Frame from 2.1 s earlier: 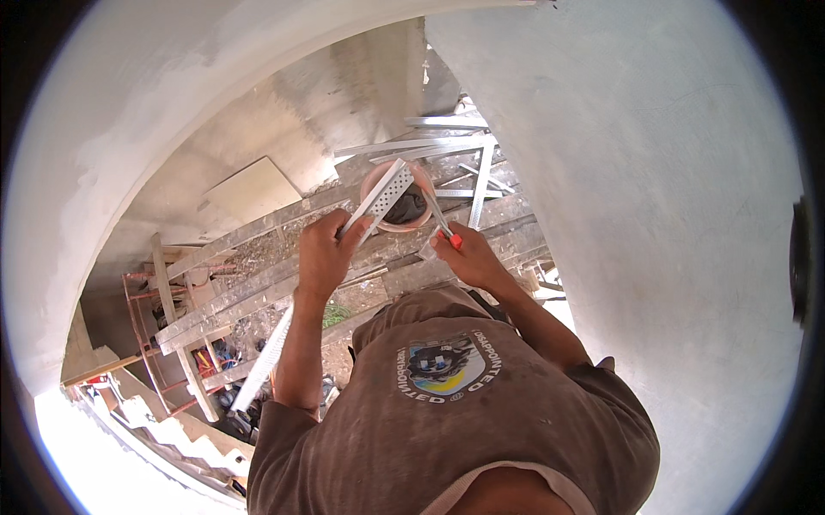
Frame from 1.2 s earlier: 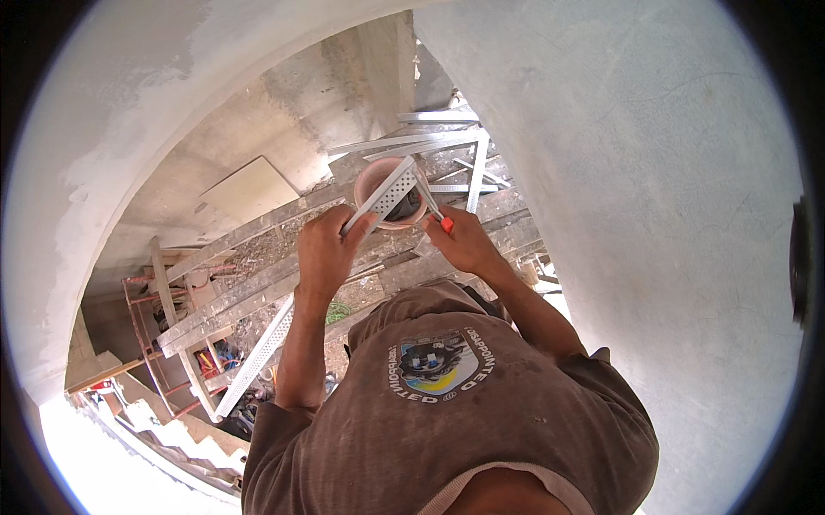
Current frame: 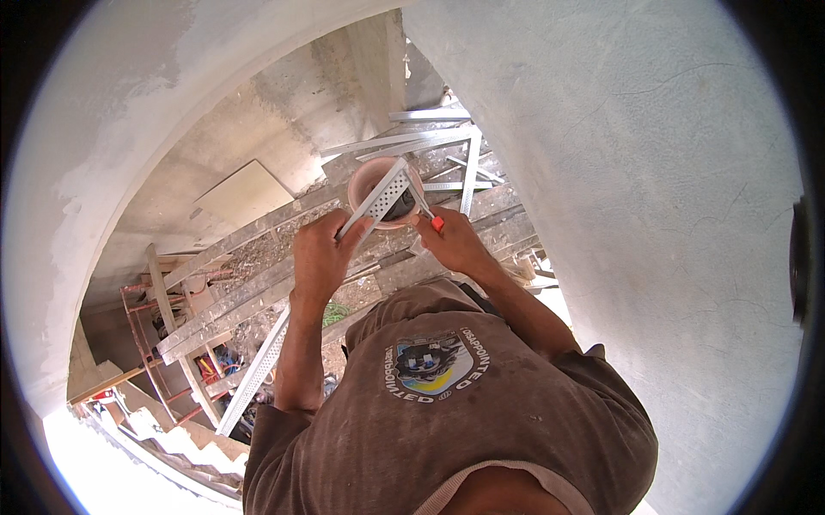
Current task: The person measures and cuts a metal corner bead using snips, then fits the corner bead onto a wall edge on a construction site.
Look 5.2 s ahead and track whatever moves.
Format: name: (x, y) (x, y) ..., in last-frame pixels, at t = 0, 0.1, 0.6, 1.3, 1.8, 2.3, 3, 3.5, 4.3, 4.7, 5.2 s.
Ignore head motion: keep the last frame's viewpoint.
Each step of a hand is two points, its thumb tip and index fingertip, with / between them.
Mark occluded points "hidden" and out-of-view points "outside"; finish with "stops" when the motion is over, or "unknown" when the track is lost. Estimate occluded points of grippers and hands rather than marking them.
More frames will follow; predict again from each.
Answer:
perforated metal corner bead: (374, 203) (373, 205) (374, 204) (344, 213) (360, 207) (352, 231) (363, 187) (350, 243) (289, 154) (399, 26) outside
red-handled tin snips: (429, 212) (429, 214) (429, 213) (433, 177) (447, 140) (442, 147) (454, 140) (411, 166) (407, 206) (444, 222) (425, 176)
left hand: (367, 223)/(347, 234) (367, 223)/(347, 234) (366, 224)/(346, 237) (336, 222)/(337, 243) (351, 214)/(352, 236) (340, 222)/(360, 248) (345, 210)/(353, 230) (340, 211)/(359, 229) (218, 68)/outside unknown
right hand: (414, 216)/(422, 227) (414, 217)/(423, 227) (415, 217)/(422, 222) (397, 193)/(402, 196) (397, 159)/(407, 143) (387, 168)/(401, 152) (390, 153)/(407, 141) (378, 164)/(390, 152) (383, 217)/(394, 222) (436, 188)/(426, 200) (438, 150)/(434, 154)

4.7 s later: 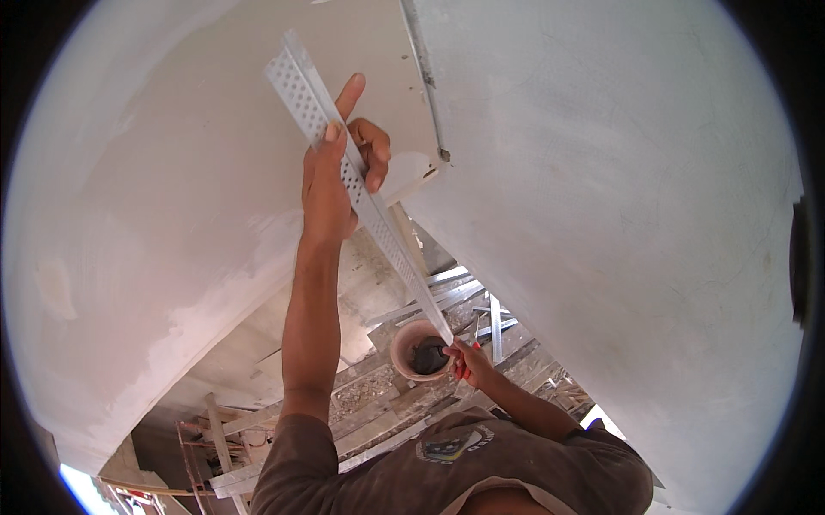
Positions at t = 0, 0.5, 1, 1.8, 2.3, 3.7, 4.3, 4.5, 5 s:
perforated metal corner bead: (380, 225) (394, 176) (410, 124) (407, 63) (391, 56) (399, 52) (404, 49) (407, 33) (409, 179)
red-handled tin snips: (469, 363) (450, 329) (442, 301) (431, 286) (433, 278) (450, 278) (446, 263) (467, 241) (420, 114)
left hand: (329, 120)/(360, 86) (387, 41)/(395, 35) (401, 1)/outside unknown
right hand: (455, 336)/(450, 349) (456, 304)/(453, 309) (446, 284)/(446, 287) (442, 268)/(435, 269) (444, 265)/(437, 266) (440, 271)/(443, 259) (430, 262)/(427, 257) (452, 242)/(445, 237) (400, 109)/(402, 141)

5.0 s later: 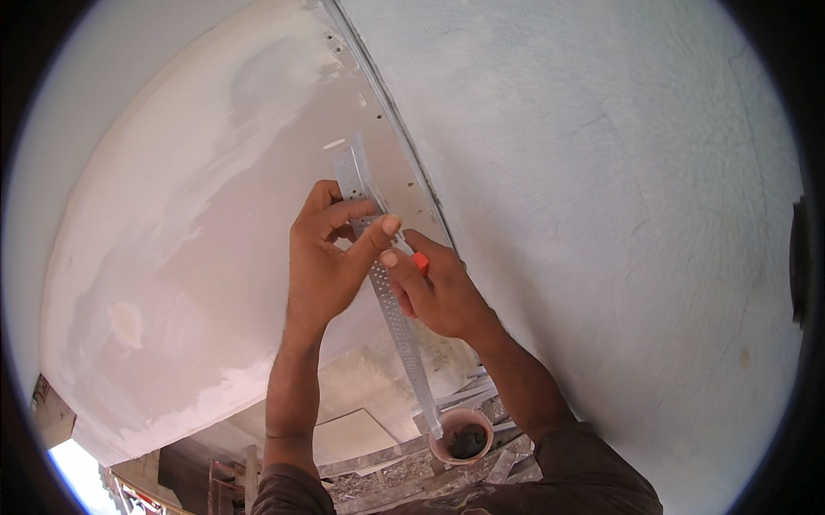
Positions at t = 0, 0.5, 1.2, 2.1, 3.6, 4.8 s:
perforated metal corner bead: (393, 309) (388, 312) (327, 314) (330, 311) (432, 217) (409, 183)
red-handled tin snips: (407, 251) (380, 240) hidden (412, 255) (484, 403) (470, 362)
left hand: (391, 220)/(382, 212) (337, 202)/(340, 207) (277, 225)/(280, 225) (271, 231)/(274, 219) (331, 13)/outside (334, 36)/(317, 5)
right hand: (384, 253)/(398, 272) (391, 259)/(384, 257) (324, 9)/(331, 9) (398, 280)/(405, 256) (477, 390)/(473, 397) (486, 352)/(474, 353)

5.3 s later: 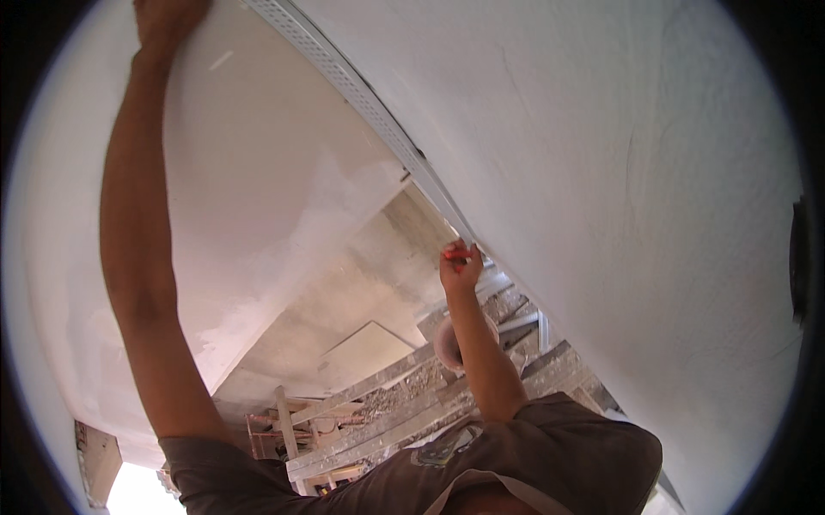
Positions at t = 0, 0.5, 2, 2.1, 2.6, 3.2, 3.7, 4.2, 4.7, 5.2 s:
perforated metal corner bead: (374, 113) (375, 112) (336, 64) (331, 65) (356, 87) (379, 105) (415, 163) (412, 160) (412, 148) (411, 145)
red-handled tin snips: (459, 255) (456, 252) (449, 298) (440, 301) (400, 209) (427, 180) (443, 189) (405, 225) (398, 217) (397, 209)
right hand: (474, 244)/(463, 245) (474, 240)/(471, 249) (440, 288)/(439, 293) (431, 301)/(432, 304) (409, 219)/(404, 192) (414, 202)/(416, 154) (417, 211)/(415, 197) (400, 228)/(381, 237) (390, 222)/(372, 230) (383, 213)/(368, 222)

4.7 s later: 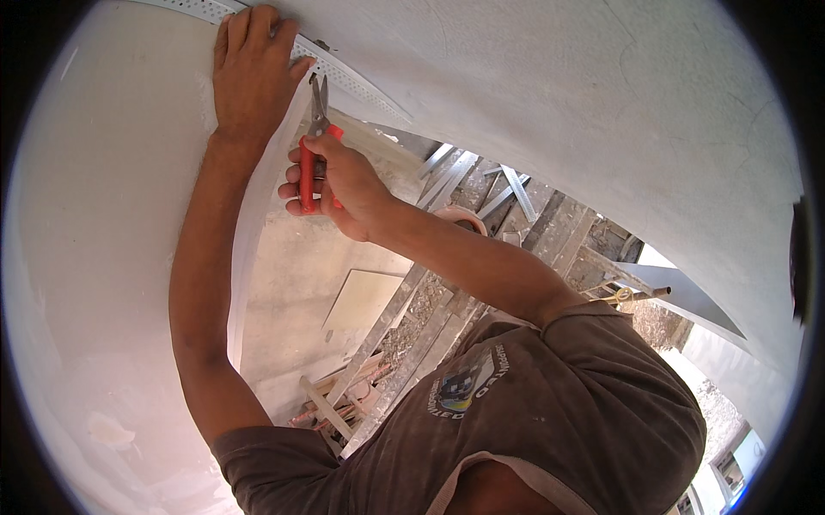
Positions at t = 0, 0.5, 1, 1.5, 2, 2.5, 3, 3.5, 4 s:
perforated metal corner bead: (303, 49) (301, 47) (304, 46) (308, 46) (300, 43) (259, 14) (229, 183) (298, 327) (324, 340)
red-handled tin snips: (318, 129) (313, 120) (312, 118) (313, 117) (318, 120) (327, 117) (390, 202) (406, 260) (398, 269)
left hand: (306, 55)/(296, 24) (303, 55)/(292, 24) (305, 58)/(294, 25) (308, 56)/(297, 25) (293, 60)/(291, 30) (279, 12)/(251, 19) (311, 156)/(301, 164) (302, 294)/(299, 289) (323, 301)/(318, 292)
right hand: (311, 138)/(295, 158) (299, 132)/(286, 151) (292, 132)/(283, 149) (290, 131)/(286, 148) (299, 130)/(293, 153) (310, 127)/(304, 151) (376, 213)/(380, 235) (401, 277)/(407, 277) (399, 284)/(403, 278)

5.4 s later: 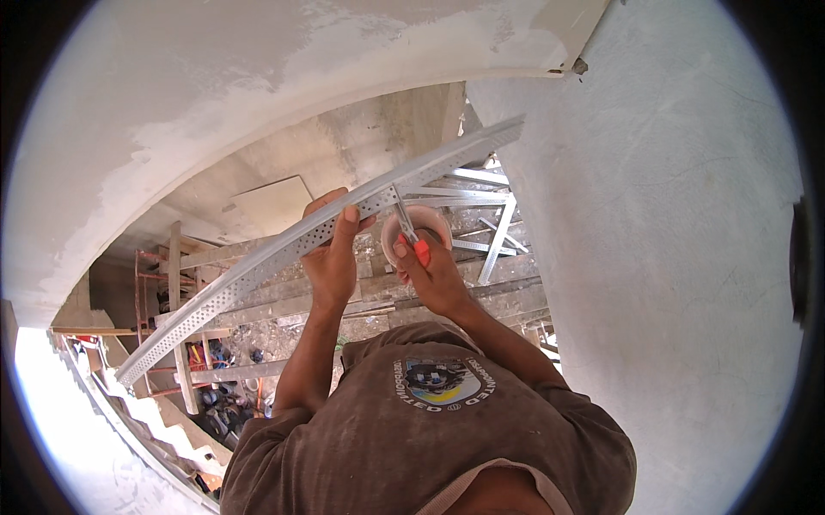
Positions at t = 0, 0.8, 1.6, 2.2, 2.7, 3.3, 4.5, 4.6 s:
perforated metal corner bead: (303, 237) (287, 240) (297, 231) (316, 236) (352, 244) (370, 251) (372, 240) (372, 240)
red-handled tin snips: (411, 233) (409, 240) (412, 242) (411, 239) (421, 261) (444, 265) (467, 254) (469, 251)
left hand: (348, 209)/(341, 192) (336, 210)/(338, 199) (348, 207)/(351, 190) (357, 206)/(362, 195) (393, 227)/(392, 228) (418, 233)/(415, 233) (412, 235)/(414, 233) (412, 235)/(414, 234)
right hand: (400, 248)/(402, 255) (396, 253)/(402, 250) (396, 249)/(403, 247) (400, 248)/(402, 247) (411, 266)/(411, 275) (432, 270)/(438, 278) (448, 261)/(449, 269) (449, 258)/(450, 265)

